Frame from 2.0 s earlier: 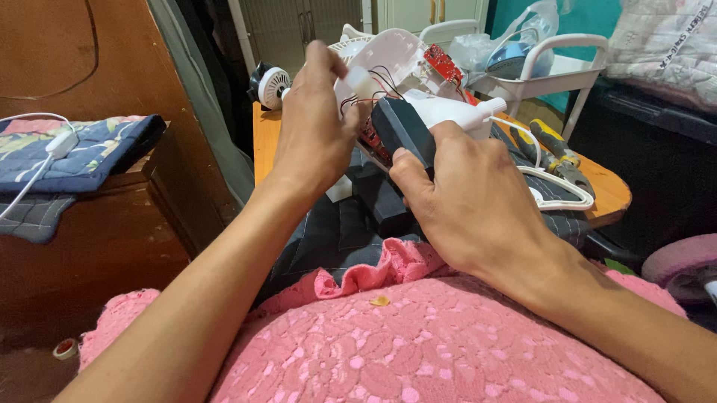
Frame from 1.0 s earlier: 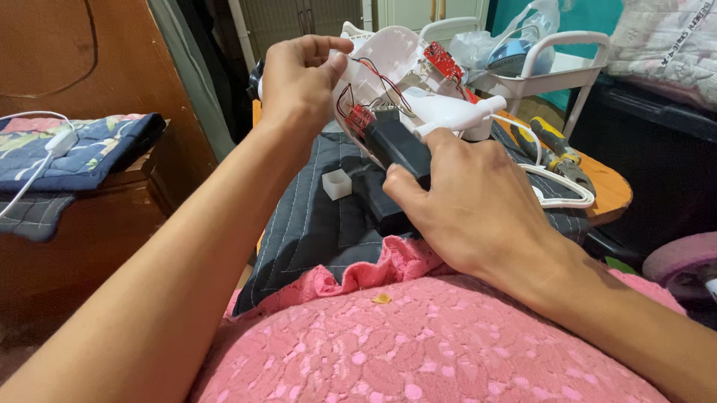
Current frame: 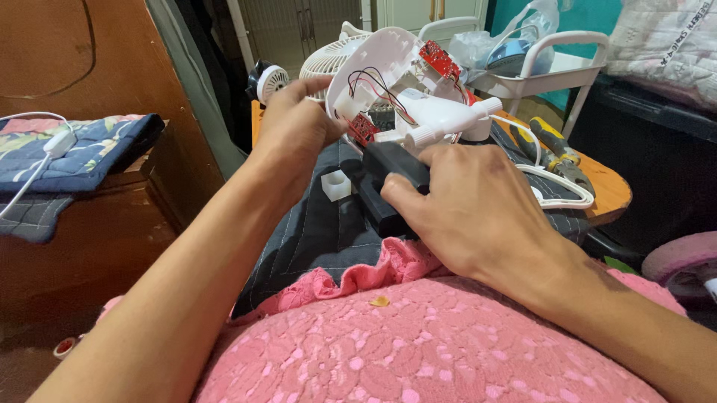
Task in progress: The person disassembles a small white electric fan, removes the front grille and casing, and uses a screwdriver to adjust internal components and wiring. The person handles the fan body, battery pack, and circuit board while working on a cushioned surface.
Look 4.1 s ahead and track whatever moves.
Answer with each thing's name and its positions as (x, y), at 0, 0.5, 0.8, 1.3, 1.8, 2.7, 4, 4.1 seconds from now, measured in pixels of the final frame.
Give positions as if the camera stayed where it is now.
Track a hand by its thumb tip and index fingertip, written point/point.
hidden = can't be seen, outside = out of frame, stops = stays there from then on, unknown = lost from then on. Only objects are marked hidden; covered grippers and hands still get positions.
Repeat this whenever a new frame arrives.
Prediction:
black battery pack: (394, 166) (388, 164) (385, 173) (385, 180) (389, 191) (389, 191) hidden hidden
left hand: (345, 120)/(342, 79) (352, 125)/(360, 113) (357, 131)/(365, 137) (347, 131)/(361, 128) (328, 124)/(307, 94) (350, 145)/(323, 104) (383, 160)/(400, 136) (387, 157)/(402, 133)
right hand: (392, 179)/(419, 183) (383, 181)/(413, 185) (374, 191)/(408, 194) (373, 204)/(416, 188) (410, 131)/(426, 149) (404, 176)/(410, 97) (446, 126)/(441, 85) (440, 127)/(445, 87)

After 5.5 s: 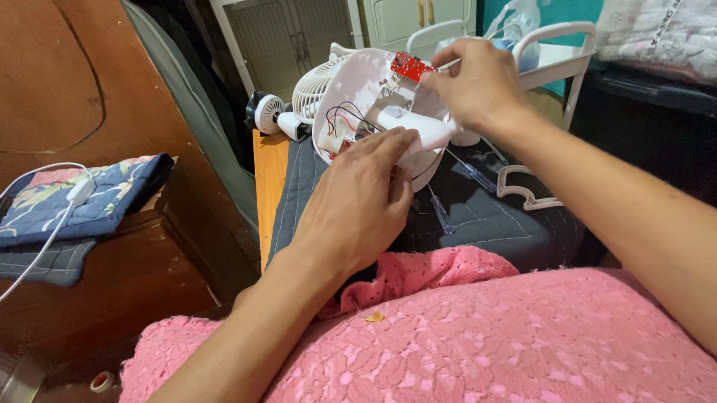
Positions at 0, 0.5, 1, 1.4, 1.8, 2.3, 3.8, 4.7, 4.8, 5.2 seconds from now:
left hand: (401, 174)/(409, 135) (408, 178)/(413, 132) (404, 179)/(410, 135) (403, 178)/(412, 138) (397, 178)/(406, 140) (394, 178)/(404, 139) (397, 175)/(405, 142) (395, 179)/(404, 142) (396, 176)/(406, 139) (376, 168)/(381, 132)
right hand: (424, 77)/(438, 62) (418, 89)/(435, 67) (418, 90)/(435, 68) (418, 90)/(431, 68) (419, 88)/(437, 65) (424, 87)/(442, 57) (444, 92)/(446, 63) (448, 72)/(447, 65) (441, 69)/(442, 62) (425, 84)/(424, 74)

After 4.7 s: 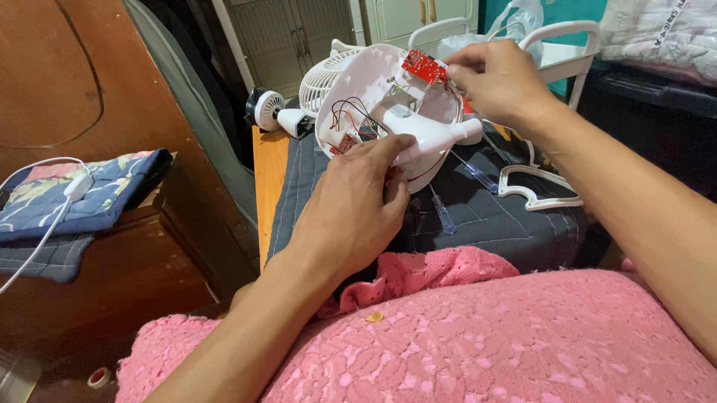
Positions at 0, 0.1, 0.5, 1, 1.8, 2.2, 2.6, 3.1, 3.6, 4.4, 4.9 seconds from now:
screwdriver with clear blue handle: (475, 171) (475, 171) (475, 171) (475, 171) (475, 171) (475, 171) (471, 177) (471, 175) (469, 173) (478, 149) (478, 149)
left hand: (397, 179)/(406, 142) (398, 176)/(408, 140) (377, 168)/(383, 132) (352, 148)/(324, 134) (339, 151)/(303, 114) (332, 145)/(315, 132) (331, 146)/(337, 156) (326, 147)/(329, 158) stops
right hand: (450, 73)/(449, 66) (443, 70)/(444, 63) (427, 84)/(426, 74) (434, 82)/(433, 75) (485, 129)/(480, 131) (464, 161)/(484, 157) (455, 166)/(471, 162) (455, 173)/(471, 166) (452, 174)/(482, 171) (476, 159)/(498, 172) (476, 157)/(490, 169)

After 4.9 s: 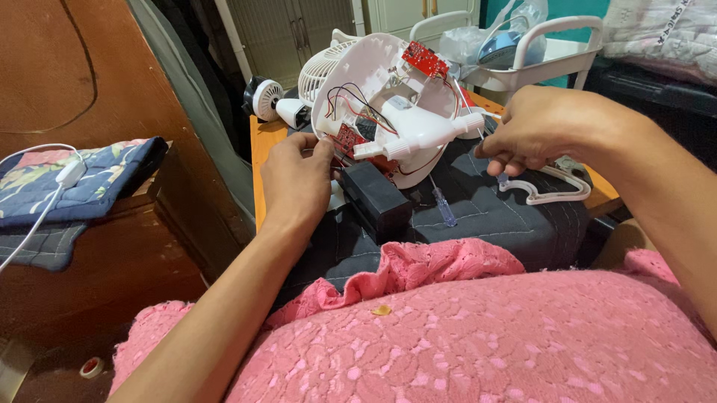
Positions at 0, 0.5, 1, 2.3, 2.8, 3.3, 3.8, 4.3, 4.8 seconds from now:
screwdriver with clear blue handle: (485, 142) (485, 139) (495, 108) (471, 58) (481, 54) (490, 33) (498, 28) (506, 20) (518, 21)
left hand: (328, 140)/(331, 150) (329, 141)/(332, 152) (295, 110)/(294, 104) (311, 108)/(330, 113) (312, 111)/(334, 116) (304, 110)/(330, 114) (336, 123)/(343, 112) (333, 117)/(348, 110) (354, 134)/(346, 112)
right hand: (480, 152)/(494, 165) (480, 148)/(492, 162) (488, 94)/(498, 107) (504, 22)/(490, 44) (504, 25)/(488, 45) (517, 1)/(498, 25) outside/(514, 20) outside/(520, 16) outside/(546, 8)

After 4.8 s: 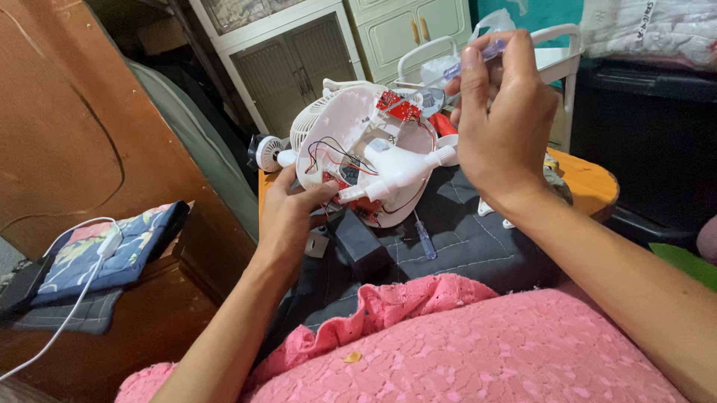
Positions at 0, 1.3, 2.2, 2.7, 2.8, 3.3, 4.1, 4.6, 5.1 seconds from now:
screwdriver with clear blue handle: (450, 73) (447, 72) (446, 73) (444, 64) (442, 64) (438, 69) (426, 90) (421, 86) (402, 89)
left hand: (331, 186)/(325, 165) (333, 184)/(323, 159) (332, 183)/(323, 156) (331, 179)/(321, 152) (331, 177)/(320, 151) (303, 181)/(314, 147) (303, 139)/(325, 144) (307, 146)/(330, 147) (305, 158)/(326, 155)
right hand: (466, 47)/(473, 58) (458, 52)/(465, 59) (455, 54)/(465, 59) (451, 40)/(466, 50) (450, 39)/(463, 49) (452, 45)/(463, 54) (440, 71)/(451, 80) (437, 68)/(444, 76) (413, 69)/(422, 74)

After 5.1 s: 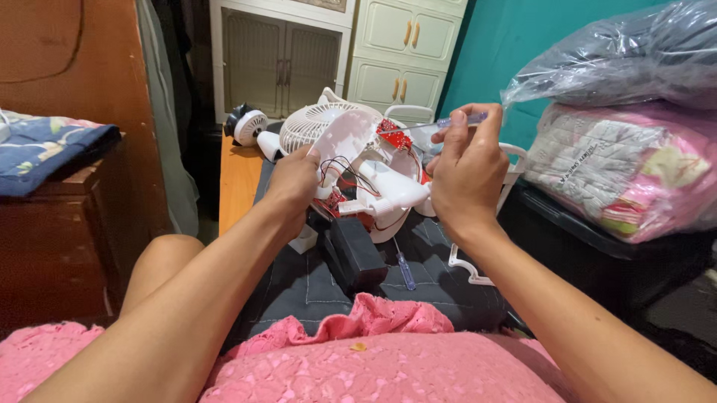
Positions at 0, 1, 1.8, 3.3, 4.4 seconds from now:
white electric fan with opened base: (358, 161) (354, 160) (356, 154) (354, 148) (354, 146)
screwdriver with clear blue handle: (440, 123) (428, 106) (414, 79) (403, 75) (394, 67)
left hand: (314, 150)/(333, 154) (309, 176)/(318, 174) (319, 170)/(326, 164) (318, 169)/(330, 159) (324, 165)/(334, 156)
right hand: (457, 111)/(459, 117) (442, 87)/(448, 97) (423, 53)/(432, 66) (416, 36)/(432, 39) (409, 30)/(411, 15)

